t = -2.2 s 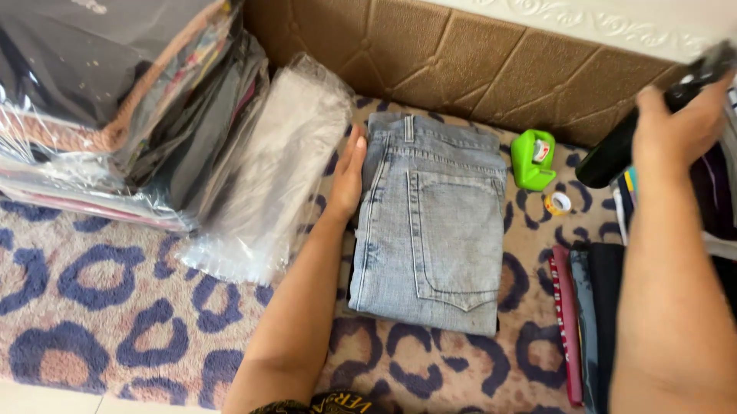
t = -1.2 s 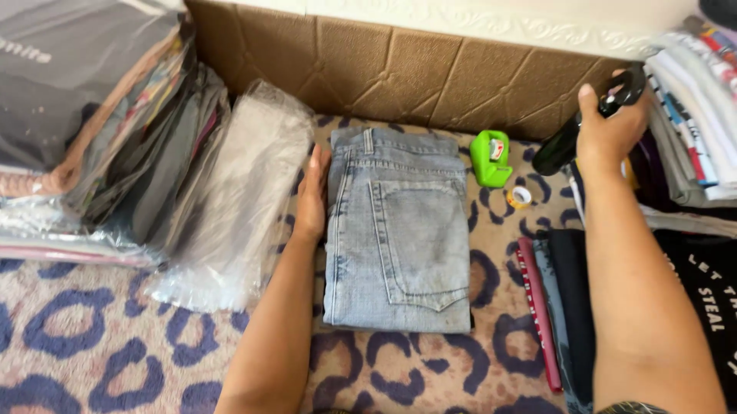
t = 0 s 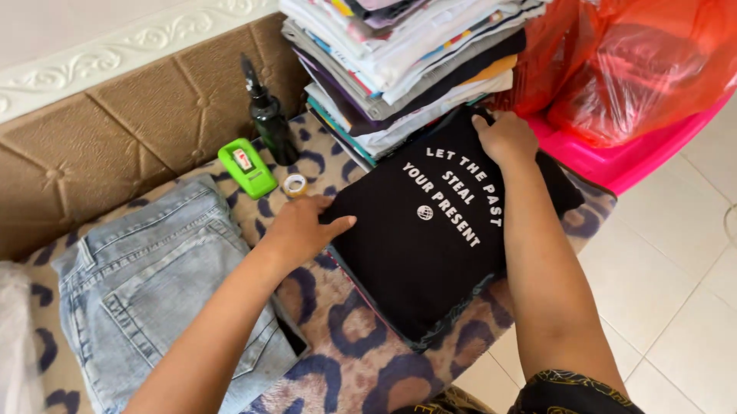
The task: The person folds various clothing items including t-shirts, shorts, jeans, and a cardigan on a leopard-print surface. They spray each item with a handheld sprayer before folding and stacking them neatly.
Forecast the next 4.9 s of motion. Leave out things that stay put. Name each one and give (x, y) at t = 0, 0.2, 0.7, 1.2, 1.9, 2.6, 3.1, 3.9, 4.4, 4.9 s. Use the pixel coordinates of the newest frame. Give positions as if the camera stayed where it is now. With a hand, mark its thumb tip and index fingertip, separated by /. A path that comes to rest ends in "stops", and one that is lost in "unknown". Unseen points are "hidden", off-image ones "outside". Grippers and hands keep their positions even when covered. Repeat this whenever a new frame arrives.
black top with white slogan: (443, 219) (453, 213) (467, 213) (482, 226) (447, 232) (360, 264) outside (44, 413) (144, 328) (126, 342)
left hand: (353, 219)/(328, 202) (352, 224)/(326, 204) (372, 214)/(369, 214) (449, 261)/(441, 268) (382, 247)/(363, 228) (299, 363)/(267, 319) outside/(170, 397) outside (107, 278)/(58, 274) (82, 277)/(28, 257)
right hand: (478, 117)/(495, 117) (478, 116)/(493, 113) (480, 125)/(489, 103) (498, 111)/(487, 112) (458, 157)/(454, 126) (523, 69)/outside outside (26, 279)/(0, 255) (213, 226)/(239, 210) (206, 245)/(194, 214)

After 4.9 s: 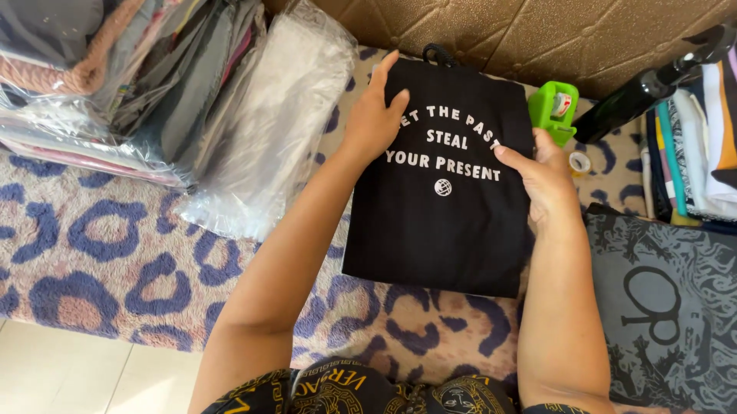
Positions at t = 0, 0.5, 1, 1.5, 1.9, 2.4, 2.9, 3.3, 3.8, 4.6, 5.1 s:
black spray bottle: (633, 98) (633, 98) (633, 98) (633, 98) (633, 98) (633, 98) (633, 98) (633, 98) (633, 98) (649, 116) (526, 271)
left hand: (402, 99)/(394, 54) (402, 101)/(377, 63) (380, 129)/(371, 93) (369, 126)/(375, 81) (435, 89)/(411, 68) (439, 118)/(409, 74) (427, 165)/(389, 122) (469, 204)/(422, 142) (454, 91)/(418, 73) (360, 106)/(366, 88) (348, 106)/(354, 86)
right hand: (501, 156)/(510, 125) (511, 157)/(524, 137) (507, 169)/(529, 142) (514, 166)/(555, 128) (445, 106)/(450, 86) (480, 115)/(506, 95) (478, 140)/(495, 110) (471, 136)/(483, 104) (466, 106)/(475, 92) (681, 71)/(734, 37) (484, 240)/(494, 226)

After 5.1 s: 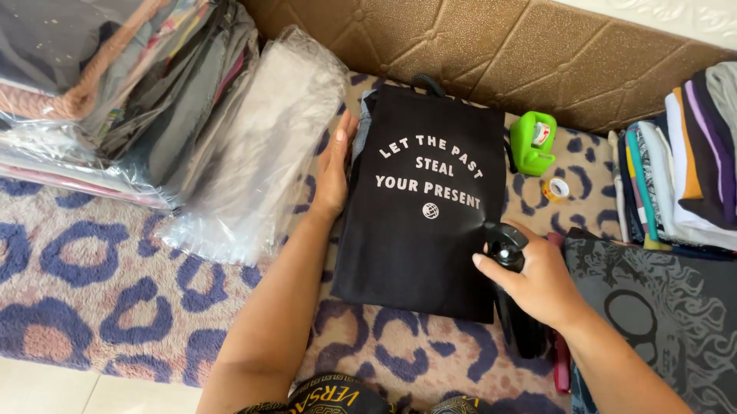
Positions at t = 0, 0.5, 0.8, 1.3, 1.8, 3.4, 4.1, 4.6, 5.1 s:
black spray bottle: (515, 293) (623, 138) (612, 138) (621, 128) stops
gray OP flame-print t-shirt: (656, 316) (656, 316) (656, 316) (656, 316) (725, 344) outside (429, 199) (435, 192) (438, 197)
left hand: (340, 132)/(346, 111) (343, 131)/(354, 115) (338, 135)/(349, 119) (489, 204)/(504, 168) (560, 257)/(548, 236) (471, 319)/(507, 255) (394, 138)/(384, 111) (387, 117)/(398, 61) (385, 189)/(388, 157)
right hand: (474, 263)/(484, 249) (644, 101)/(684, 81) (631, 104)/(673, 88) outside outside outside (505, 165)/(517, 157) (508, 168)/(510, 146) (504, 236)/(516, 191)

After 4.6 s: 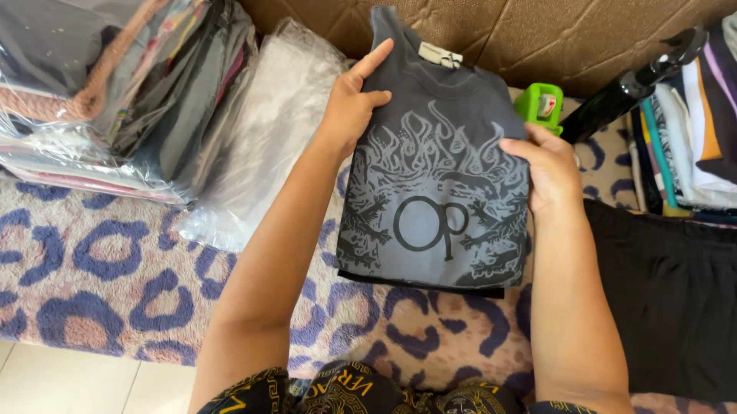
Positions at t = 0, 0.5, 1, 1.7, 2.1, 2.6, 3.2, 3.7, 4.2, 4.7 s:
black spray bottle: (616, 98) (616, 98) (616, 98) (616, 98) (616, 98) (616, 98) (619, 138) (539, 252) (627, 116) (658, 118)
black elastic-waist shorts: (674, 299) (674, 299) (674, 299) (674, 299) (674, 299) (674, 299) (674, 299) (674, 299) (674, 299) outside
left hand: (384, 106)/(392, 50) (384, 177)/(386, 145) (368, 223)/(381, 197) (464, 104)/(429, 72) (418, 101)/(376, 78) (367, 119)/(347, 101) (365, 124)/(367, 103) (355, 119)/(358, 99) (342, 126)/(348, 108) (528, 165)/(547, 126)
right hand: (508, 151)/(511, 129) (506, 219)/(517, 173) (500, 252)/(494, 238) (452, 119)/(467, 90) (477, 111)/(505, 99) (597, 94)/(688, 70) (617, 103)/(631, 84) (508, 202)/(522, 213) (646, 83)/(686, 75) outside

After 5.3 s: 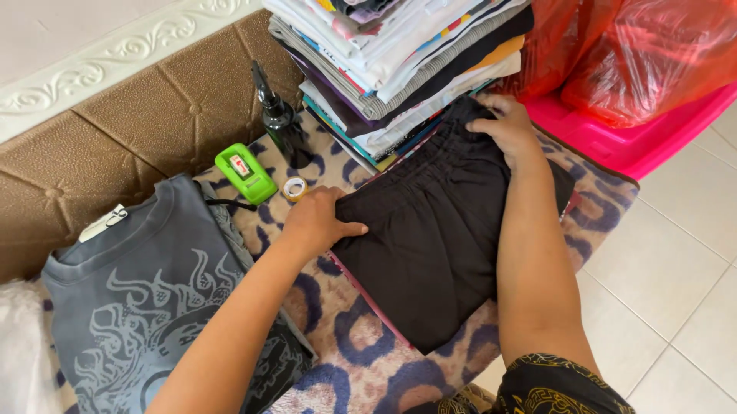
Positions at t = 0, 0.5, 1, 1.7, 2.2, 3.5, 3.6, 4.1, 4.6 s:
black elastic-waist shorts: (443, 236) (444, 233) (430, 242) (418, 244) (423, 256) (413, 276) (407, 278) (359, 286) outside
left hand: (365, 233)/(343, 201) (390, 227)/(384, 234) (383, 230)/(382, 232) (364, 240)/(343, 205) (375, 235)/(373, 237) (375, 249)/(377, 253) (372, 245)/(375, 253) (351, 290)/(337, 259) outside
right hand: (467, 122)/(475, 100) (489, 137)/(500, 112) (503, 108)/(517, 113) (463, 136)/(464, 101) (495, 137)/(496, 93) (505, 135)/(499, 106) (507, 135)/(501, 101) (569, 43)/(554, 20) unknown

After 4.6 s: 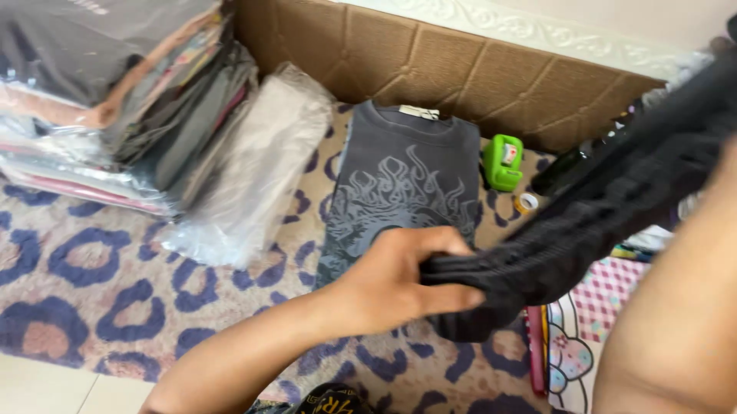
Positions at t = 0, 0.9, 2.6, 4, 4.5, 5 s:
black elastic-waist shorts: (587, 219) (409, 196) (402, 153) (414, 186) (421, 196) (421, 205)
left hand: (462, 298)/(461, 285) (355, 240)/(351, 231) unknown

